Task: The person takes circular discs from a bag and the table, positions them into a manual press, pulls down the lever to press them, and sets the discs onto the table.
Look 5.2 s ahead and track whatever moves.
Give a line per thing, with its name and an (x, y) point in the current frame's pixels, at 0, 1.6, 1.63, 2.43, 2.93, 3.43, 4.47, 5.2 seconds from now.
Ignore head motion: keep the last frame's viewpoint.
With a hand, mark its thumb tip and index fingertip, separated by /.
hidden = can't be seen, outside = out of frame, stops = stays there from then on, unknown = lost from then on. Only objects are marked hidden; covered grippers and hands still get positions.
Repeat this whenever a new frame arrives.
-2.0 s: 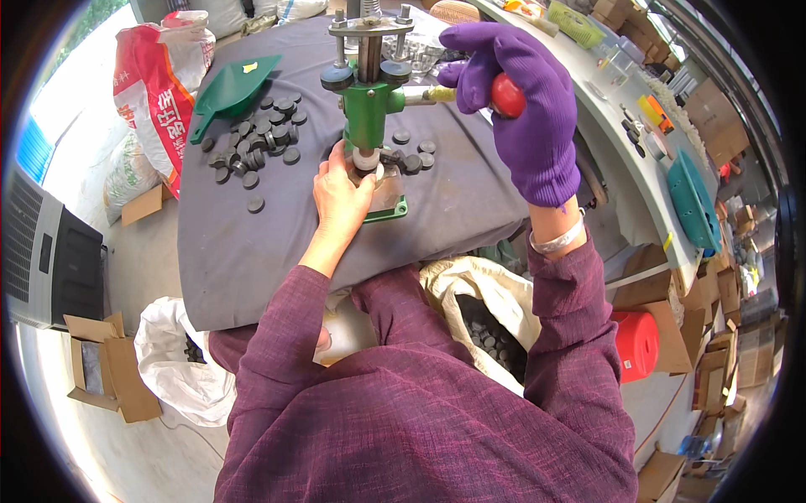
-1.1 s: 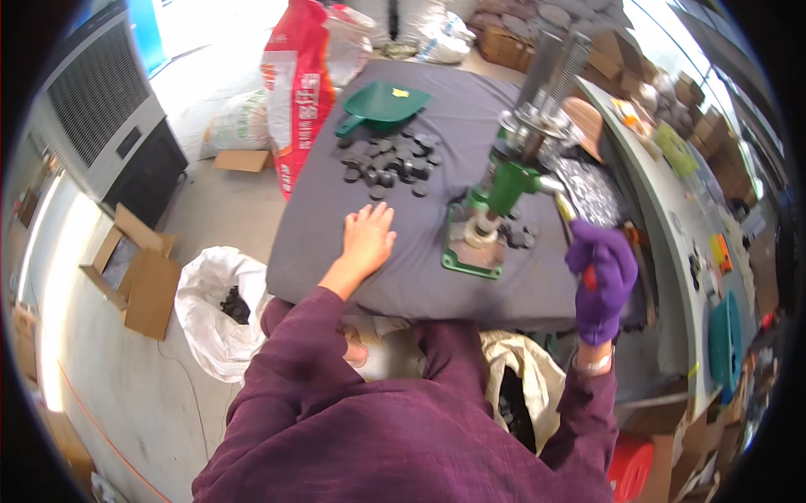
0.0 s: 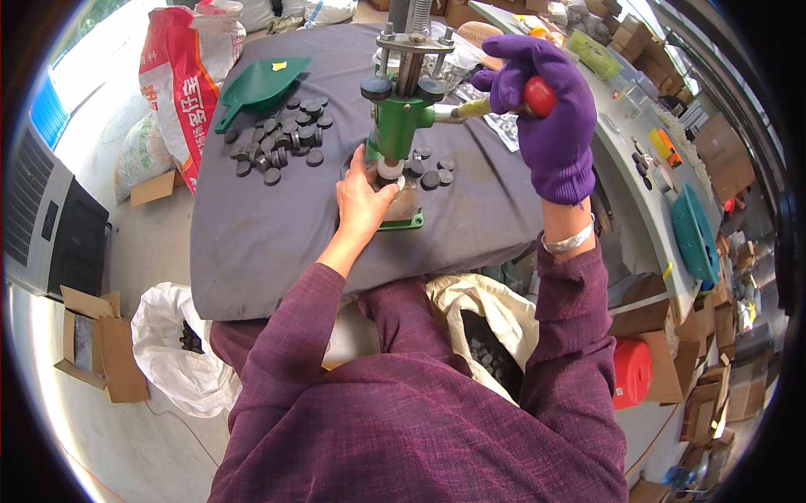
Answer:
press lever with red ball knob: (539, 96) (536, 109) (537, 113) (522, 97) (526, 93) (527, 95) (536, 94) (539, 95)
black round disc: hidden hidden hidden hidden (268, 177) (279, 175) (280, 223) (323, 240)
left hand: (394, 189)/(361, 147) (281, 148)/(275, 135) (284, 151)/(278, 137) (275, 199)/(285, 177) (265, 185)/(267, 164) (280, 183)/(279, 160) (289, 231)/(279, 212) (329, 252)/(323, 225)
right hand: (549, 54)/(492, 49) (539, 70)/(490, 71) (539, 69)/(490, 69) (526, 52)/(474, 53) (529, 44)/(475, 48) (531, 46)/(477, 49) (543, 56)/(483, 44) (546, 55)/(486, 44)

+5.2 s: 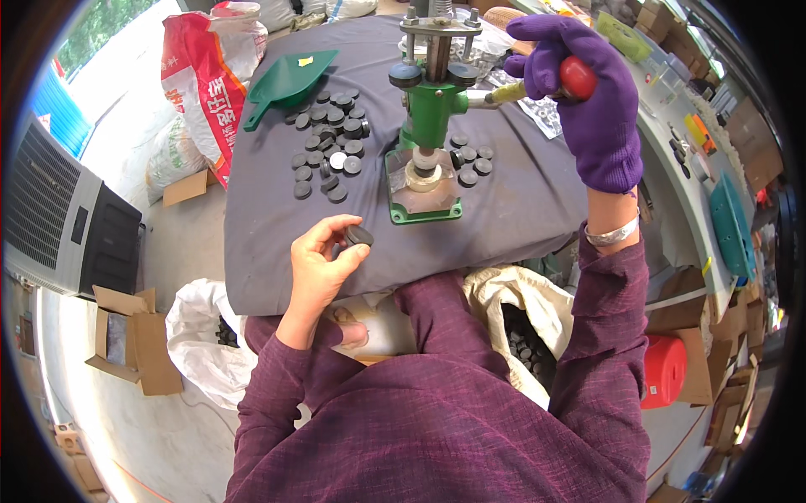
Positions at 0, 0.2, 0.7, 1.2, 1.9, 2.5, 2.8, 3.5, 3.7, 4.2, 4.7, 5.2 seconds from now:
press lever with red ball knob: (577, 78) (572, 75) (570, 77) (574, 79) (525, 227) (562, 148) (525, 233) (550, 29) (546, 17) stops
black round disc: (359, 235) (370, 202) (414, 171) (416, 171) (420, 166) (418, 168) (417, 169) (402, 169) (391, 186) (409, 199) (476, 171) (470, 179)
left hand: (365, 247)/(359, 220) (377, 214)/(367, 194) (420, 184)/(405, 162) (431, 179)/(413, 157) (436, 187)/(409, 152) unknown
right hand: (579, 34)/(516, 25) (575, 35)/(512, 25) (570, 32)/(509, 29) (578, 31)/(519, 33) (520, 221)/(499, 208) (562, 104)/(520, 85) (519, 222)/(497, 205) outside outside outside outside outside

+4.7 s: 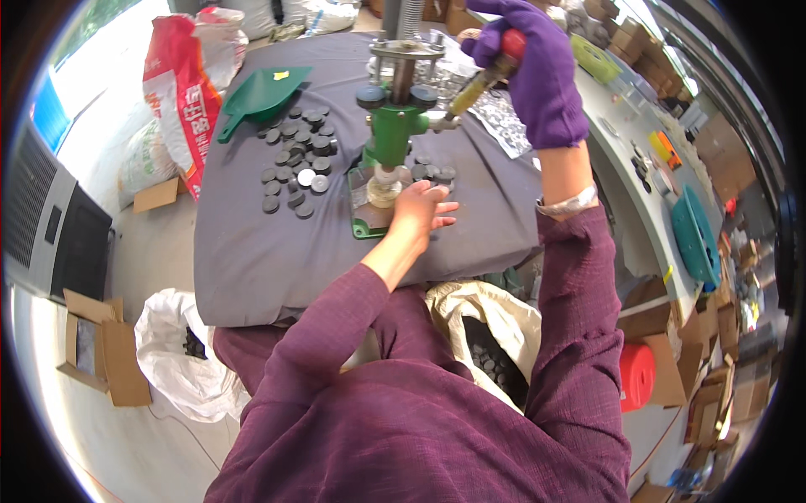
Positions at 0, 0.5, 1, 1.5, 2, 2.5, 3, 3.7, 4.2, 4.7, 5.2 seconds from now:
press lever with red ball knob: (513, 44) (512, 42) (510, 42) (524, 58) (486, 237) (529, 118) (524, 59) (488, 242) (519, 172) (527, 73) (529, 97)
black round disc: (304, 210) (304, 210) (316, 206) (387, 186) (385, 188) (386, 187) (386, 187) hidden hidden hidden hidden
black round disc: (296, 199) (296, 199) (296, 199) (296, 199) (296, 199) (308, 192) (370, 196) (387, 188) (387, 186) (387, 186) hidden
black round disc: hidden hidden hidden (297, 183) (297, 183) (297, 183) (297, 183) (297, 183) (327, 186) (364, 191) (383, 184)
left hand: (441, 189)/(431, 184) (299, 219)/(291, 212) (329, 209)/(313, 195) (393, 195)/(377, 176) (386, 203)/(372, 178) (315, 199)/(298, 191) (375, 205)/(361, 186) (383, 200)/(368, 176) (308, 194)/(301, 173) (365, 199)/(357, 184) (386, 194)/(368, 169)
right hand: (518, 11)/(477, 4) (518, 6)/outside (510, 7)/outside (525, 21)/(494, 4) (476, 223)/(451, 204) (494, 62)/(463, 59) (482, 18)/(453, 20) (440, 230)/(428, 218) (467, 129)/(441, 125) (478, 39)/(452, 36) (477, 50)/(453, 53)

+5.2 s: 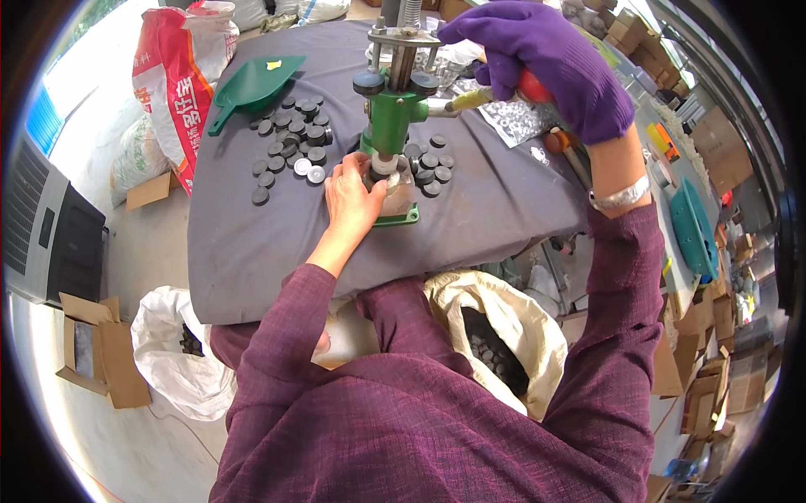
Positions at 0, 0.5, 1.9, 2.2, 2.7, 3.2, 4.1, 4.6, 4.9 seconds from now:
press lever with red ball knob: (534, 86) (486, 226) (524, 150) (482, 223) (522, 199) (528, 85) (479, 226) (488, 221) (534, 109)
black round disc: (261, 196) (261, 196) (376, 175) (381, 174) (381, 175) (381, 175) hidden hidden hidden
black disc with pale inner face: (316, 175) (316, 175) (316, 175) (316, 175) (314, 174) (347, 182) (378, 174) stops
left hand: (381, 184)/(362, 159) (341, 187)/(330, 161) (394, 182)/(372, 169) (388, 192)/(365, 168) (321, 185)/(314, 169) (353, 189)/(343, 173) (388, 181)/(357, 135) (306, 180)/(303, 161) (315, 200)/(315, 174)
right hand: (480, 36)/(454, 39) (433, 230)/(424, 215) (457, 106)/(446, 100) (434, 234)/(425, 213) (443, 174)/(435, 168) (469, 35)/(448, 41) (432, 233)/(421, 215) (426, 225)/(420, 207) (477, 60)/(455, 63)

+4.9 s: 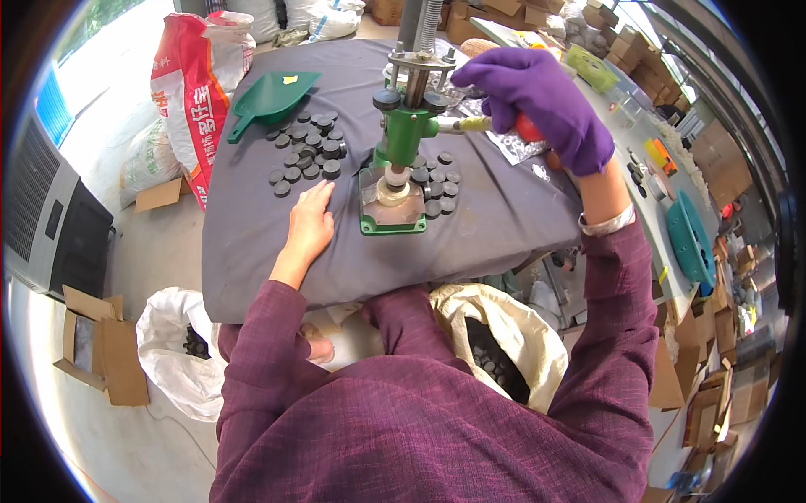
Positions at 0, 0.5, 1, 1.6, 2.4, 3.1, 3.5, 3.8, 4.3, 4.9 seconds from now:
press lever with red ball knob: (529, 126) (523, 89) (523, 124) (482, 231) (520, 84) (497, 226) (481, 235) (488, 223) (517, 145) (522, 148)
black disc with white inner face: (320, 185) (341, 194) (388, 186) (390, 187) (390, 187) hidden hidden hidden hidden hidden
black round disc: (281, 189) (281, 189) (281, 189) (307, 190) (360, 194) (389, 185) (389, 187) (389, 187) (389, 187) hidden
black round disc: (292, 174) (292, 174) (292, 174) (292, 174) (292, 174) (292, 174) (301, 177) (308, 180) (319, 185) (386, 190)
left hand: (325, 212)/(326, 186) (343, 207)/(333, 189) (399, 195)/(382, 180) (323, 187)/(313, 167) (360, 204)/(347, 170) (396, 193)/(365, 159) (292, 180)/(283, 159) (304, 201)/(303, 179) (325, 196)/(317, 179) (391, 200)/(365, 166)
right hand: (479, 84)/(460, 86) (473, 44)/(454, 49) (476, 82)/(460, 84) (433, 239)/(431, 223) (471, 41)/(461, 48) (443, 215)/(436, 204) (429, 241)/(427, 227) (434, 231)/(430, 216) (461, 102)/(451, 109) (467, 102)/(454, 104)

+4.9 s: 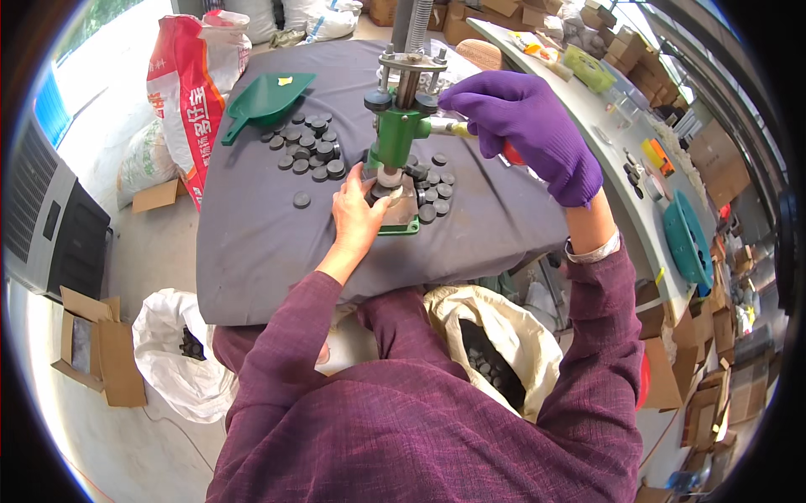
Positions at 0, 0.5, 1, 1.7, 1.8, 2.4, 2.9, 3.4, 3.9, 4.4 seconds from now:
press lever with red ball knob: (516, 150) (478, 237) (502, 214) (517, 128) (517, 134) (470, 234) (493, 206) (512, 161) stops
black round disc: (301, 199) (301, 199) (304, 199) (380, 191) (383, 190) stops
black round disc: (320, 174) (320, 174) (320, 174) (320, 174) (320, 174) (331, 179) (340, 183) (342, 192) (341, 191) (351, 194)
left hand: (387, 202)/(361, 167) (393, 196)/(363, 157) (307, 211)/(300, 192) (383, 203)/(365, 163) (387, 198)/(367, 161) (344, 184)/(343, 156) (344, 197)/(343, 181) (342, 198)/(342, 186) (339, 201)/(337, 186) (357, 204)/(344, 176)
right hand: (461, 103)/(448, 106) (434, 233)/(422, 219) (435, 204)/(431, 197) (462, 81)/(450, 87) (461, 88)/(450, 96) (423, 239)/(419, 223) (430, 204)/(427, 201) (444, 142)/(442, 143) stops

